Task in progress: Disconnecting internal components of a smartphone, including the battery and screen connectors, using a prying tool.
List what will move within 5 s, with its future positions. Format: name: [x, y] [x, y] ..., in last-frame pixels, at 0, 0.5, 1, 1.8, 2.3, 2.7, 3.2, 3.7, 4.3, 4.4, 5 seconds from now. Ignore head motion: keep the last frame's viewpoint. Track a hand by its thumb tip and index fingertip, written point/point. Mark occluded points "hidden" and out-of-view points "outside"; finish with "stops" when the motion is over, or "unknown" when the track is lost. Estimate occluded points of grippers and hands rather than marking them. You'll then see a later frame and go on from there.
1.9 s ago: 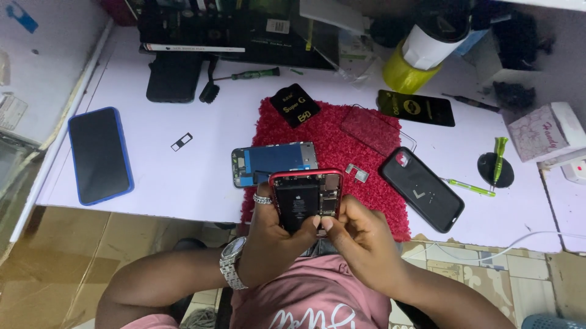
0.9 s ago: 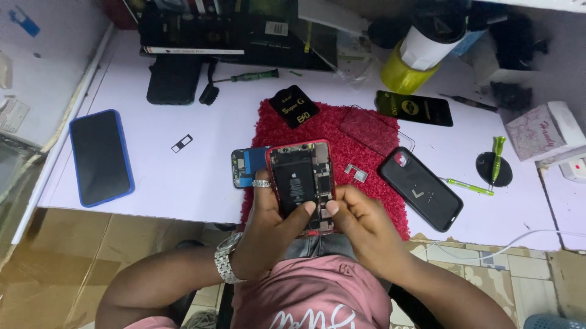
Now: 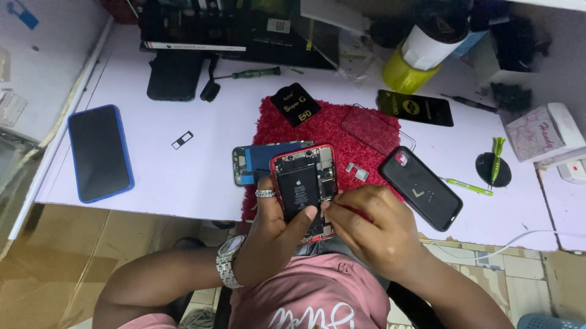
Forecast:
opened red iPhone body: [305, 194] [306, 195] [302, 194] [299, 194] [300, 199] [298, 199] [294, 197] [293, 203] [288, 236] [288, 237] [288, 251]
left hand: [310, 211]/[291, 174] [310, 212]/[291, 175] [314, 210]/[289, 172] [311, 213]/[285, 174] [309, 219]/[292, 188] [306, 217]/[296, 192] [306, 215]/[282, 178] [309, 222]/[312, 190] [307, 232]/[321, 205] [306, 234]/[320, 207] [300, 240]/[315, 224]
right hand: [329, 218]/[327, 205] [325, 216]/[328, 209] [334, 219]/[327, 206] [325, 227]/[319, 216] [325, 228]/[322, 217] [324, 227]/[322, 215] [327, 220]/[321, 215] [326, 230]/[324, 220] [323, 241]/[321, 229] [321, 240]/[320, 230] [321, 253]/[319, 237]

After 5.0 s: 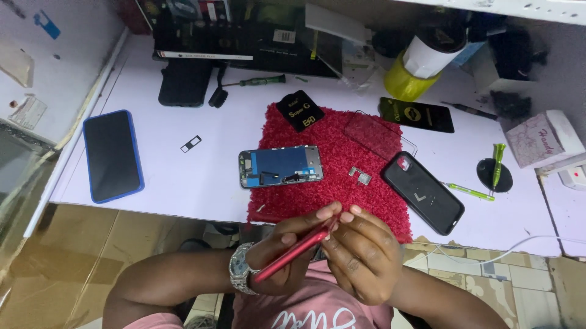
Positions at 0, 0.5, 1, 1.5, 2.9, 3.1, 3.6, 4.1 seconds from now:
opened red iPhone body: [293, 249] [321, 210] [342, 201] [335, 196] stops
left hand: [305, 239]/[319, 224] [325, 207]/[325, 181] [335, 201]/[334, 193] [325, 229]/[326, 220] [319, 228]/[324, 215] [320, 227]/[323, 215] [317, 231]/[323, 217] [316, 235]/[323, 217]
right hand: [325, 253]/[323, 237] [344, 242]/[344, 211] [355, 227]/[351, 217] [355, 217]/[347, 209] [345, 221]/[336, 212] [340, 219]/[335, 213] [363, 220]/[344, 215] [355, 218]/[336, 214]

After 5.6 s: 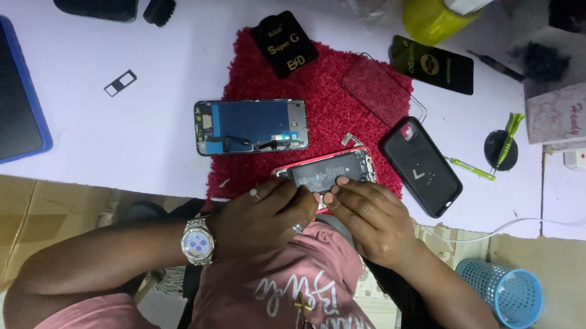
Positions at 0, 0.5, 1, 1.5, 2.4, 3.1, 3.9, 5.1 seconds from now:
left hand: [305, 219]/[312, 196] [307, 217]/[312, 190] [301, 221]/[309, 197] [309, 214]/[306, 196] [295, 217]/[307, 198] [303, 213]/[306, 198] [295, 199]/[292, 204] [298, 199]/[305, 199]
right hand: [343, 220]/[323, 204] [343, 223]/[322, 201] [336, 224]/[316, 200] [353, 212]/[331, 202] [339, 216]/[322, 199] [356, 210]/[331, 197] [325, 205]/[317, 191] [327, 198]/[317, 194]

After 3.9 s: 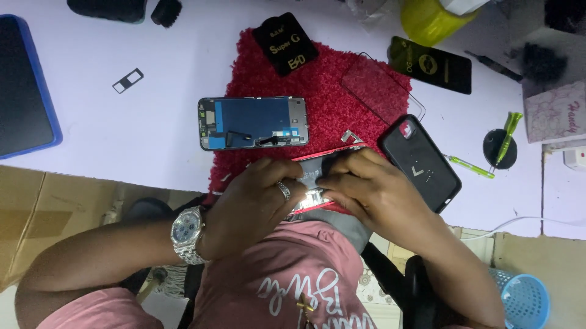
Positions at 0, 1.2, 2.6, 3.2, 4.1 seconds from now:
left hand: [296, 193]/[293, 198] [299, 193]/[306, 192] [298, 212]/[312, 192] [298, 209]/[312, 191] [302, 219]/[310, 189]
right hand: [326, 196]/[317, 183] [327, 191]/[317, 187] [343, 200]/[327, 189] stops

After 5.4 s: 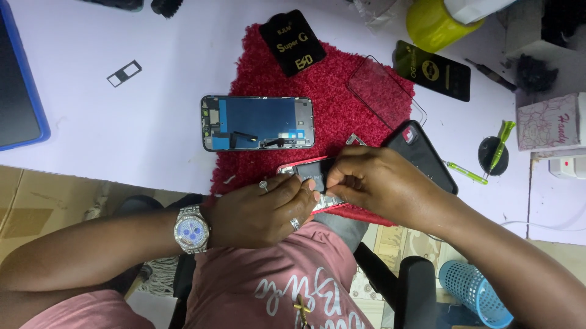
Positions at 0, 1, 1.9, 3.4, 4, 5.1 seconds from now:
left hand: [304, 209]/[312, 194] [302, 219]/[313, 195] [303, 217]/[312, 194] [303, 220]/[313, 195] [305, 221]/[314, 195] [313, 220]/[314, 197]

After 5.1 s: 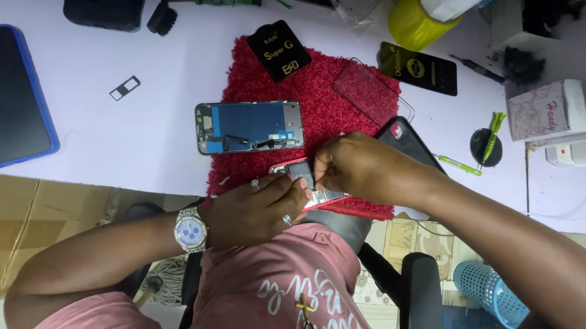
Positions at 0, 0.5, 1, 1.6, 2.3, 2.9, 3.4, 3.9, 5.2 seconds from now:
opened red iPhone body: [320, 181] [319, 180] [319, 179] [318, 179] [327, 189] [363, 175] [331, 199] [318, 193] [322, 196]
blue-backed phone screen assembly: [249, 127] [249, 127] [249, 127] [249, 127] [249, 127] [249, 127] [250, 127] [249, 127] [331, 147]
left hand: [304, 214]/[305, 193] [302, 217]/[304, 191] [304, 214]/[306, 193] [304, 212]/[305, 192] [304, 229]/[310, 207] [289, 251]/[303, 209] [228, 127]/[223, 95] [229, 117]/[210, 130] [307, 145]/[321, 137]
right hand: [325, 186]/[323, 188] [324, 187]/[323, 188] [334, 198]/[325, 198] [332, 212]/[315, 198] [334, 241]/[326, 221] [397, 182]/[387, 145] [342, 178]/[318, 170] [316, 173]/[314, 167] [336, 178]/[333, 173]

